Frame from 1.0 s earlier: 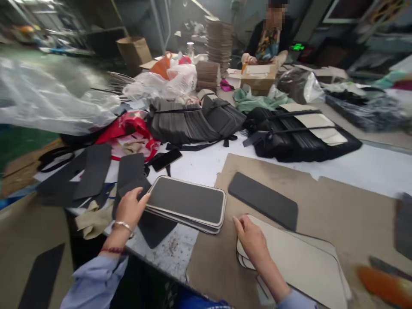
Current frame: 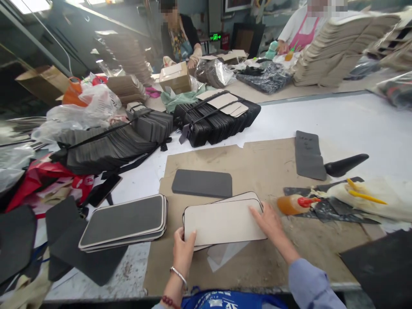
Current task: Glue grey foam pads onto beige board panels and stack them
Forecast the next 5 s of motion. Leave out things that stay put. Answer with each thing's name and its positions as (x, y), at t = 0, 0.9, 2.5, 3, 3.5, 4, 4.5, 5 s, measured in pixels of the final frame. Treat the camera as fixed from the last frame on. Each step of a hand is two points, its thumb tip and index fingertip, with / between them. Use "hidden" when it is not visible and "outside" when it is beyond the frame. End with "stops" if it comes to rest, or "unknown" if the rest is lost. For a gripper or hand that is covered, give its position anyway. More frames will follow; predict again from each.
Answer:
glue bottle with red nozzle: (294, 204) (294, 204) (266, 235) (240, 266) (245, 264) (225, 242) (208, 234) (212, 234)
left hand: (193, 229)/(183, 226) (198, 237)/(192, 227) unknown
right hand: (252, 207)/(258, 204) (260, 229)/(262, 219) (268, 254)/(268, 231) (238, 289)/(253, 250) (253, 266)/(250, 252) (220, 248)/(232, 234) (206, 240)/(211, 228) (214, 241)/(214, 228)

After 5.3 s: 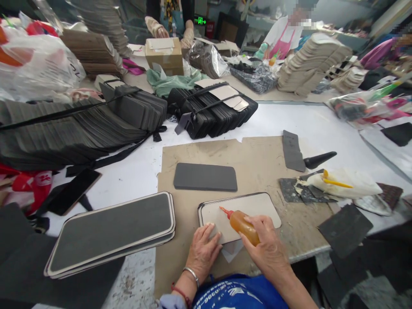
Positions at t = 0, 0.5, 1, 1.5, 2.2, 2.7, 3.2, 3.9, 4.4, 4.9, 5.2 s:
glue bottle with red nozzle: (243, 226) (271, 222) (264, 232) (253, 241) (251, 245) (253, 265) (301, 251) (280, 243) (299, 201) (297, 198) (303, 206)
beige board panel: (240, 214) (240, 214) (240, 214) (240, 214) (240, 214) (240, 214) (240, 214) (240, 214) (247, 215) (251, 163) (189, 153)
left hand: (218, 243)/(220, 235) (218, 242)/(221, 235) (217, 246)/(220, 237) (209, 247)/(213, 243) (209, 248)/(214, 243) (210, 248)/(213, 242) (210, 248)/(213, 243) (210, 244)/(214, 241) (226, 242)/(227, 235) (263, 159)/(252, 147) (167, 153)/(158, 149)
right hand: (245, 232)/(245, 220) (272, 227)/(273, 217) (266, 237)/(267, 226) (256, 248)/(255, 235) (255, 250)/(254, 237) (259, 273)/(257, 258) (302, 257)/(305, 246) (298, 246)/(276, 240) (296, 206)/(300, 197) (291, 201)/(300, 195) (297, 210)/(306, 202)

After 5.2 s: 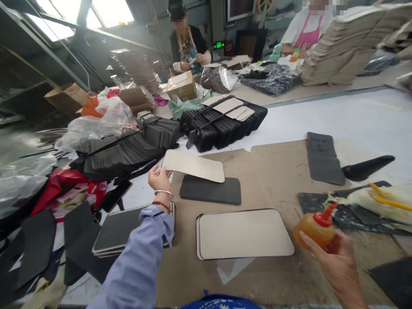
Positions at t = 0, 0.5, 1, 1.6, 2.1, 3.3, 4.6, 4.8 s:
glue bottle with red nozzle: (315, 231) (255, 259) (235, 249) (279, 269) (279, 289) (243, 272) (303, 201) (304, 206)
beige board panel: (194, 166) (184, 172) stops
left hand: (165, 168)/(158, 165) (198, 239)/(201, 232) (202, 257)/(208, 252) (201, 257)/(204, 253) (198, 261)/(202, 257) (196, 264)/(203, 259) (202, 252)/(200, 242) (201, 252)/(201, 246)
right hand: (302, 235)/(323, 226) (251, 269)/(256, 249) (237, 259)/(234, 238) (279, 279)/(276, 259) (276, 297)/(275, 274) (247, 280)/(240, 257) (298, 205)/(307, 195) (303, 227)/(306, 219)

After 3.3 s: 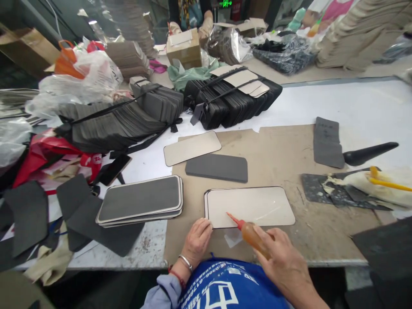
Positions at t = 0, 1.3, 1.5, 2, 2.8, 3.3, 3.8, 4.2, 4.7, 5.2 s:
glue bottle with red nozzle: (255, 238) (310, 181) (309, 186) stops
beige board panel: (250, 207) (250, 207) (250, 207) (249, 207) (258, 204) (250, 204) (262, 203) (263, 135) (264, 140) (258, 148)
stack of beige board panels: (248, 209) (248, 209) (248, 209) (249, 209) (256, 208) (247, 208) (241, 216) (246, 207) stops
left hand: (209, 232)/(215, 228) (212, 222)/(210, 214) (211, 222)/(211, 217) (211, 221)/(211, 219) (208, 216)/(213, 216) (213, 215)/(216, 217) (238, 202)/(236, 209) (292, 113)/(297, 118) (245, 130)/(246, 131) (216, 205)/(209, 192)
right hand: (259, 244)/(254, 226) (307, 184)/(315, 175) (308, 202)/(309, 197) (298, 221)/(293, 214) (307, 211)/(305, 210) (292, 214)/(281, 212) (253, 210)/(252, 211) (255, 209)/(252, 198) (256, 208)/(254, 198) (253, 224)/(257, 208)

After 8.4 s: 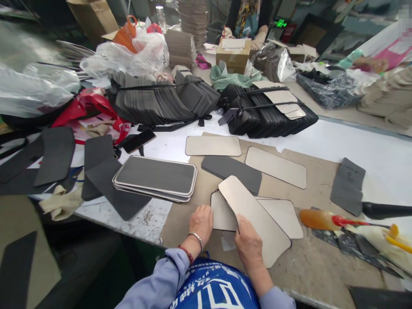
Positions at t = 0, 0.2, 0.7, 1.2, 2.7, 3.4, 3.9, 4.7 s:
beige board panel: (254, 217) (249, 214) (308, 209) hidden (244, 226) (242, 219) (245, 224) (247, 218)
left hand: (210, 212)/(211, 217) (218, 213)/(219, 220) (228, 234)/(232, 219) (218, 209)/(228, 208) (224, 226)/(221, 213) (224, 205)/(219, 203) (230, 213)/(225, 208) (222, 210)/(213, 195)
right hand: (244, 224)/(239, 215) (229, 228)/(230, 215) (266, 220)/(267, 213) unknown

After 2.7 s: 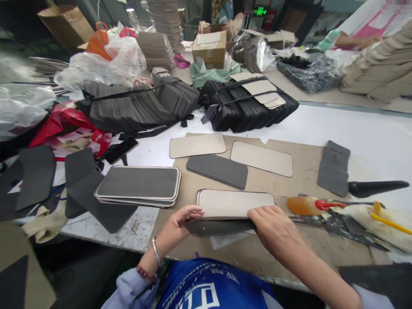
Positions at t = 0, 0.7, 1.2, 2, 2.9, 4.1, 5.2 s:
glue bottle with red nozzle: (305, 205) (305, 205) (305, 205) (306, 206) (250, 237) (239, 220) (272, 240)
beige board panel: (224, 224) (227, 217) (233, 221) (235, 214) stops
left hand: (201, 227)/(201, 213) (207, 204)/(204, 203) (214, 211)/(211, 207) (207, 210)/(198, 196) (233, 248)/(229, 227) (207, 231)/(214, 226) (199, 232)/(205, 229)
right hand: (260, 219)/(256, 225) (256, 217)/(256, 212) (286, 229)/(282, 223) (297, 206)/(311, 208) (245, 242)/(258, 231) (238, 222)/(248, 216) (265, 239)/(279, 237)

